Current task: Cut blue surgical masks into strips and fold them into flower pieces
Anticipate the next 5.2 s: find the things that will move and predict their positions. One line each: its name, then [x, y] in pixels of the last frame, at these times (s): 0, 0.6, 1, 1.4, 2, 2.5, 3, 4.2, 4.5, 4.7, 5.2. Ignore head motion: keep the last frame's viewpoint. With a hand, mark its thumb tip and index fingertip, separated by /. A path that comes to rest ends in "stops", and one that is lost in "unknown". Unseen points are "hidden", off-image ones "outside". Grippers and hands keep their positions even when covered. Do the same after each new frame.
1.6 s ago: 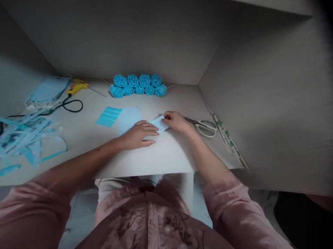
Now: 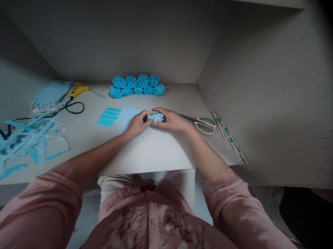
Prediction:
stack of small pale blue mask pieces: [156, 119] [155, 116] [156, 119] [155, 118] [151, 122] [154, 117] [156, 120] [156, 124] [157, 123] [157, 126] [157, 126]
pleated blue and white mask piece: [109, 117] [109, 117] [109, 117] [109, 117] [109, 117] [109, 117] [109, 117] [109, 117] [112, 116] [111, 109] [154, 111]
left hand: [152, 120]/[150, 117] [152, 118]/[149, 115] [153, 122]/[151, 119] [152, 121]/[151, 120] [152, 120]/[149, 118] [155, 120]/[152, 119] [154, 121]/[151, 110] [130, 108]/[129, 111] [112, 117]/[111, 117] [113, 105]/[112, 106] [148, 103]/[152, 110]
right hand: [157, 124]/[152, 110] [157, 117]/[154, 115] [156, 121]/[153, 114] [158, 119]/[154, 114] [154, 121]/[154, 118] [158, 112]/[158, 114] [159, 117]/[160, 119] [160, 126]/[158, 123] [160, 124]/[158, 121] [160, 108]/[159, 100] [160, 106]/[161, 108]

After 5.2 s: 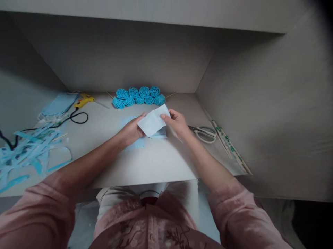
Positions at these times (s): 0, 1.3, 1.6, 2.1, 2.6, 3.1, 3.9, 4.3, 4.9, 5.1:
pleated blue and white mask piece: [154, 121] [145, 125] [148, 129] [149, 129] [150, 129] [151, 126] [149, 132] [152, 124] [149, 123] [151, 129]
left hand: [148, 113]/[152, 119] [145, 123]/[145, 111] [150, 128]/[151, 113] [147, 122]/[150, 115] [150, 125]/[150, 128] [150, 124]/[149, 125] [151, 127]/[149, 128] [147, 122]/[144, 123] [147, 122]/[143, 123] [149, 126]/[146, 127]
right hand: [160, 116]/[161, 117] [152, 129]/[150, 128] [155, 124]/[153, 126] [155, 125]/[153, 122] [159, 117]/[155, 117] [156, 119]/[157, 123] [149, 126]/[152, 125] [154, 123]/[152, 116] [152, 125]/[151, 116] [150, 126]/[150, 118]

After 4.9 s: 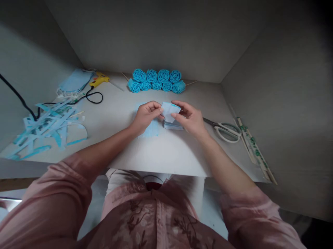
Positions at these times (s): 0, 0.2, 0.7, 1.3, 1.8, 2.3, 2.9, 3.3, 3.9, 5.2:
pleated blue and white mask piece: [170, 111] [172, 118] [173, 117] [170, 119] [167, 110] [166, 111] [160, 106] [159, 105] [158, 103] [147, 96]
white-handled scissors: [221, 129] [221, 129] [221, 129] [221, 129] [221, 129] [221, 129] [221, 129] [219, 127] [229, 124] [175, 121]
left hand: [165, 110]/[161, 111] [168, 115]/[164, 115] [169, 118]/[165, 120] [168, 117]/[166, 117] [164, 109]/[158, 109] [169, 113]/[166, 108] [163, 108]/[161, 106] [160, 106]/[158, 105] [159, 103]/[158, 102] [147, 96]/[146, 96]
right hand: [171, 114]/[170, 103] [169, 115]/[169, 107] [173, 111]/[173, 111] [169, 114]/[170, 114] [173, 111]/[172, 102] [172, 113]/[170, 102] [189, 102]/[188, 89] [222, 129]/[218, 121] [218, 129]/[218, 115] [178, 114]/[162, 124]

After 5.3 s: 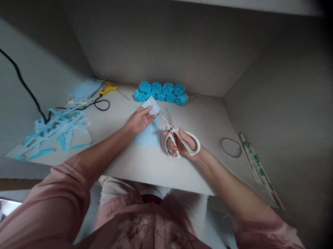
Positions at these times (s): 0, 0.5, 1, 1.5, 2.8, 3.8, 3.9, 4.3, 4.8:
pleated blue and white mask piece: [151, 107] [155, 110] [160, 112] [160, 113] [160, 117] [160, 118] [160, 118] [161, 120] [161, 121]
left hand: [151, 107]/[150, 107] [156, 109]/[155, 109] [160, 113]/[162, 112] [161, 113]/[162, 112] [166, 117]/[165, 119] [163, 112]/[163, 117] [163, 110]/[162, 117] [166, 116]/[164, 120] [167, 119]/[165, 121]
right hand: [179, 127]/[164, 135] [177, 128]/[163, 134] [180, 126]/[164, 131] [181, 126]/[165, 133] [179, 129]/[165, 120] [179, 129]/[166, 119] [180, 130]/[165, 119] [179, 130]/[167, 119] [178, 131]/[169, 118]

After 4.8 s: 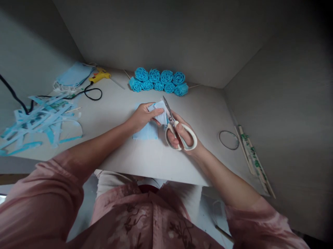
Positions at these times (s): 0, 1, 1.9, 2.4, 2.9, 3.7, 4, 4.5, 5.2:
pleated blue and white mask piece: [159, 113] [157, 111] [160, 116] [171, 109] [162, 113] [170, 112] [170, 112] [167, 113] [165, 117]
white-handled scissors: [175, 126] [201, 109] [212, 129] stops
left hand: [166, 110]/[164, 112] [165, 109]/[160, 111] [168, 111]/[164, 112] [164, 108]/[163, 113] [161, 111]/[165, 115] [162, 105]/[166, 103] [165, 110]/[162, 113] stops
right hand: [177, 123]/[167, 110] [190, 114]/[198, 104] [160, 118]/[167, 117] [177, 108]/[178, 112] [186, 104]/[184, 103] [173, 112]/[172, 112] [171, 113]/[171, 112] stops

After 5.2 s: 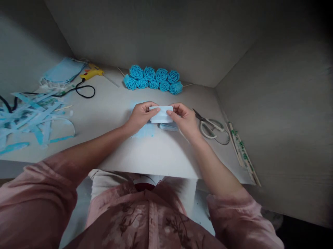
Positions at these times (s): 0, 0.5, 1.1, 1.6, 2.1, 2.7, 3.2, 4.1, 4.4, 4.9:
left hand: [161, 109]/[159, 111] [165, 113]/[163, 114] [165, 114]/[161, 118] [165, 110]/[160, 120] [158, 104]/[159, 110] [163, 107]/[165, 113] [162, 107]/[162, 115] [161, 106]/[161, 113] [163, 106]/[165, 114] [161, 107]/[163, 111]
right hand: [167, 111]/[167, 110] [169, 109]/[169, 113] [168, 111]/[167, 113] [169, 109]/[168, 113] [181, 104]/[180, 103] [169, 110]/[168, 111] [169, 110]/[167, 108] [169, 111]/[167, 113] [169, 110]/[167, 112] [171, 108]/[172, 109]

